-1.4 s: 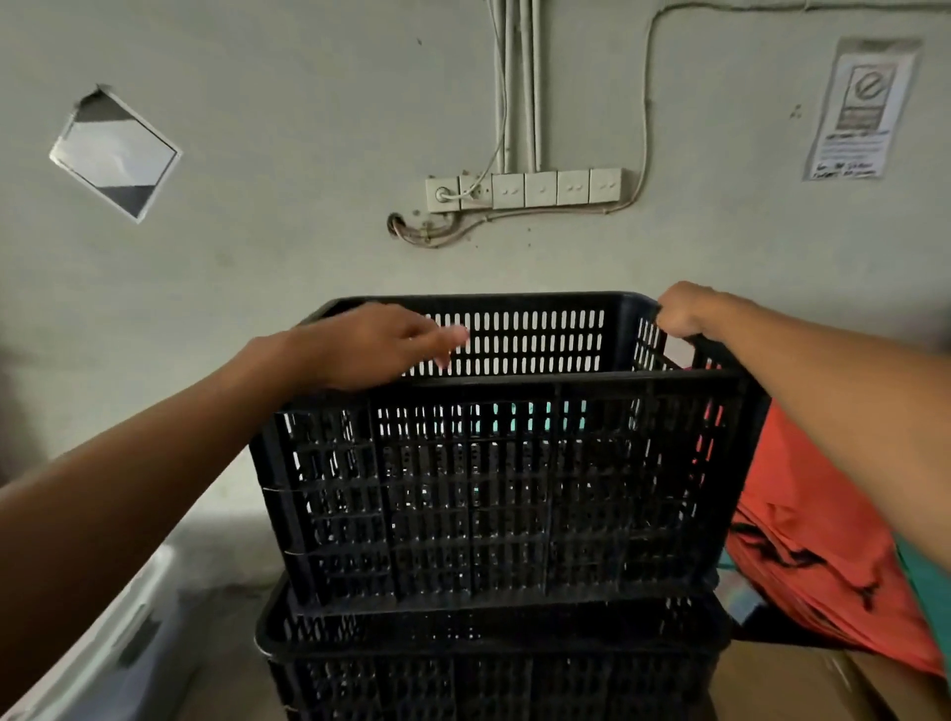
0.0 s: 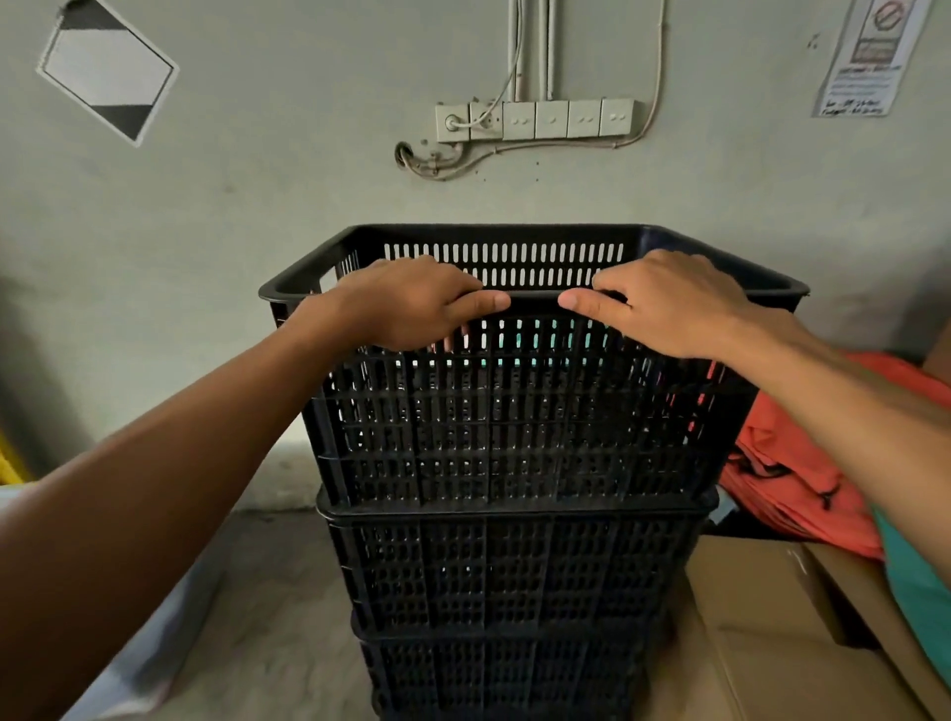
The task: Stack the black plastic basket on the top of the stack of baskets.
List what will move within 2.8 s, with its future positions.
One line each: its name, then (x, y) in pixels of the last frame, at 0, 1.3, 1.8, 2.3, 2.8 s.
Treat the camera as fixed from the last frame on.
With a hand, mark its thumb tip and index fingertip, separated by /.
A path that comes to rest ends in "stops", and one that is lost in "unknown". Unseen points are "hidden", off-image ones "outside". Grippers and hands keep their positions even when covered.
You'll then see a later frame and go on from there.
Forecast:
left hand: (508, 297)/(463, 325) (462, 240)/(435, 254) (466, 219)/(442, 215) (428, 263)/(394, 262) (436, 184)/(430, 190)
right hand: (566, 300)/(622, 317) (560, 229)/(560, 207) (588, 203)/(604, 183) (618, 271)/(646, 232) (579, 213)/(558, 201)

